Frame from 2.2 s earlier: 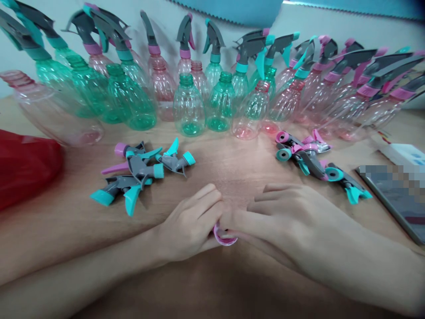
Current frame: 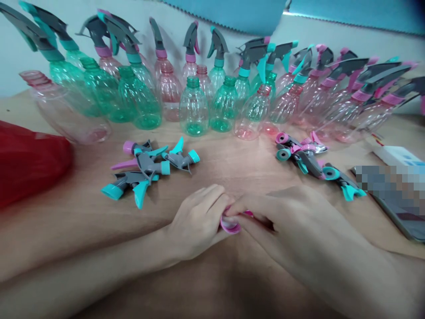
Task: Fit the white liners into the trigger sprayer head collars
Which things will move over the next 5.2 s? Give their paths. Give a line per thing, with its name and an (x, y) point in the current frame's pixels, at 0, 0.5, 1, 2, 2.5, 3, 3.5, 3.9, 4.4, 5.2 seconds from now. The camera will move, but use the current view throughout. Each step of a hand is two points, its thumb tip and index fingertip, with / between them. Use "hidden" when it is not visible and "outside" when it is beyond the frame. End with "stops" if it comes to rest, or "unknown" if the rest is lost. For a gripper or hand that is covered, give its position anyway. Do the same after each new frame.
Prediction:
pink and grey trigger sprayer head: (231, 222) (233, 224) (230, 218) (227, 211) (148, 159) (155, 161) (162, 163) stops
teal and grey trigger sprayer head: (289, 156) (289, 156) (289, 156) (289, 156) (289, 156) (287, 151) (269, 161) (252, 185) (217, 190) (220, 196)
white ring liner: hidden hidden hidden hidden hidden hidden (268, 158) (253, 180) (218, 185) (220, 195)
left hand: (248, 222)/(230, 218) (252, 226)/(232, 218) (251, 223)/(229, 217) (244, 213)/(225, 206) (170, 163)/(156, 157) (221, 179)/(221, 153) (255, 185)/(256, 173) (260, 196)/(256, 180) (233, 193)/(222, 191) (227, 194)/(231, 181)
right hand: (256, 217)/(257, 239) (251, 221)/(247, 237) (249, 221)/(235, 226) (275, 237)/(270, 240) (300, 165)/(293, 156) (290, 156)/(287, 143) (272, 165)/(269, 157) (260, 193)/(254, 180) (234, 193)/(226, 185) (234, 238)/(231, 209)

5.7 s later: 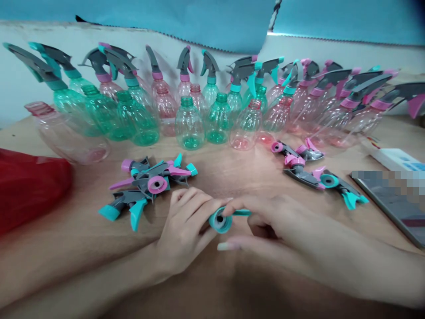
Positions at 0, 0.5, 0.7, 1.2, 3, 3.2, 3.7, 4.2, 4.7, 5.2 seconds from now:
teal and grey trigger sprayer head: (221, 220) (220, 220) (223, 226) (234, 236) (232, 221) (238, 214) (231, 234) (231, 223) (232, 221) (232, 213)
white ring liner: (220, 220) (221, 220) (223, 226) (233, 235) hidden hidden hidden hidden hidden hidden
left hand: (226, 218)/(229, 203) (229, 221)/(226, 211) (232, 227)/(225, 217) (238, 233)/(224, 227) (223, 219)/(231, 213) (228, 220)/(229, 215) (231, 224)/(223, 230) (227, 218)/(229, 212) (227, 217)/(229, 215) (227, 210)/(229, 212)
right hand: (232, 248)/(230, 244) (236, 218)/(233, 220) (237, 226)/(238, 223) (250, 232)/(259, 232) (233, 238)/(238, 273) (240, 228)/(238, 257) (245, 230)/(238, 243) (236, 228)/(236, 239) (239, 226)/(237, 242) (241, 231)/(235, 228)

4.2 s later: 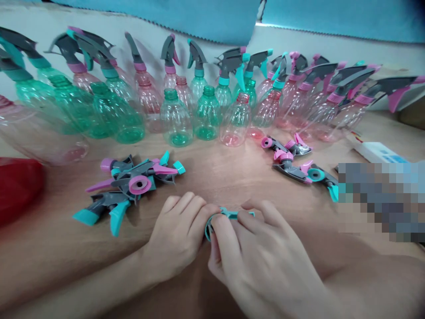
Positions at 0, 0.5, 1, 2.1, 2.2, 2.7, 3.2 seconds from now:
teal and grey trigger sprayer head: (215, 224) (216, 222) (217, 214) (205, 210) (205, 211) (206, 216) (209, 218)
white ring liner: hidden hidden hidden (213, 205) (208, 210) (207, 216) (210, 216)
left hand: (212, 218)/(216, 212) (212, 218)/(215, 214) (212, 210)/(216, 212) (213, 206)/(207, 206) (215, 208)/(210, 206) (214, 213)/(204, 219) (219, 216)/(207, 218)
right hand: (220, 230)/(221, 240) (223, 227)/(222, 243) (227, 231)/(221, 228) (224, 203)/(232, 215) (219, 210)/(222, 218) (218, 217)/(221, 226) (226, 215)/(231, 221)

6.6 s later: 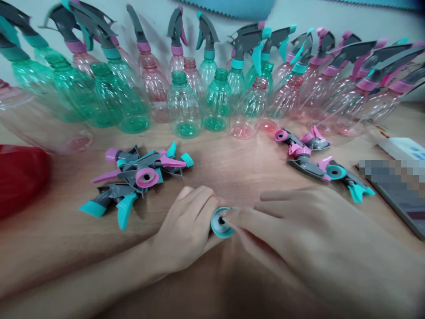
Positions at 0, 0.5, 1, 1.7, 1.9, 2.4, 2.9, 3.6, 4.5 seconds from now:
pink and grey trigger sprayer head: (147, 175) (147, 175) (147, 175) (147, 175) (147, 175) (147, 175) (142, 180) (154, 190) (174, 183)
teal and grey trigger sprayer head: (222, 222) (225, 229) (222, 223) (221, 221) (186, 202) (149, 165) (147, 153) (149, 155) (151, 150)
white ring liner: (222, 222) (222, 222) (222, 222) (220, 225) (183, 211) (138, 174) hidden hidden hidden
bunch of teal, pink and grey sprayer heads: (131, 183) (131, 183) (131, 183) (131, 183) (131, 183) (131, 183) (142, 176) stops
left hand: (238, 228)/(225, 215) (238, 231)/(226, 221) (238, 232)/(225, 216) (238, 234)/(226, 217) (209, 218)/(200, 191) (156, 180)/(155, 163) (156, 190)/(153, 166) (153, 199)/(157, 170) (142, 175)/(138, 158)
right hand: (247, 230)/(252, 247) (231, 246)/(233, 264) unknown

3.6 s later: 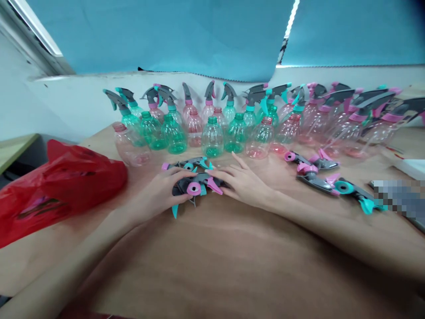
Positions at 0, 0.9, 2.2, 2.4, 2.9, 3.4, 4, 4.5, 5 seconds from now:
pink and grey trigger sprayer head: (195, 187) (208, 183) (212, 182) stops
teal and grey trigger sprayer head: (351, 191) (351, 191) (373, 181) (345, 193) (249, 204) (226, 211) (229, 210) (231, 217) (230, 233)
left hand: (194, 193)/(197, 175) (190, 175)/(187, 165) (325, 187)/(334, 178) (328, 181)/(333, 183) (253, 212)/(248, 182) (227, 203)/(234, 203) (228, 206)/(233, 203) (233, 231)/(234, 210) (232, 239)/(236, 224)
right hand: (218, 187)/(209, 179) (208, 224)/(204, 189) (362, 186)/(357, 179) (348, 200)/(336, 187) (252, 216)/(240, 201) (233, 217)/(219, 192) (235, 213)/(224, 191) (234, 219)/(224, 186) (243, 235)/(223, 206)

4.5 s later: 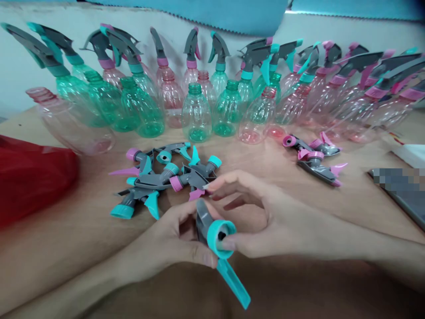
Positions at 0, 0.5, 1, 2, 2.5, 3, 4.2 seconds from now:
teal and grey trigger sprayer head: (218, 238) (218, 266) (233, 270) (240, 278) (233, 265) (227, 253) (225, 253)
left hand: (221, 262)/(223, 227) (219, 271)/(225, 255) (230, 277)/(232, 252) (239, 287)/(239, 259) (233, 276)/(233, 250) (221, 250)/(221, 247) (230, 257)/(219, 255)
right hand: (223, 251)/(208, 195) (236, 274)/(205, 231) (239, 273)/(204, 234) (249, 290)/(203, 228) (233, 261)/(199, 216) (223, 253)/(208, 218) (224, 245)/(206, 227)

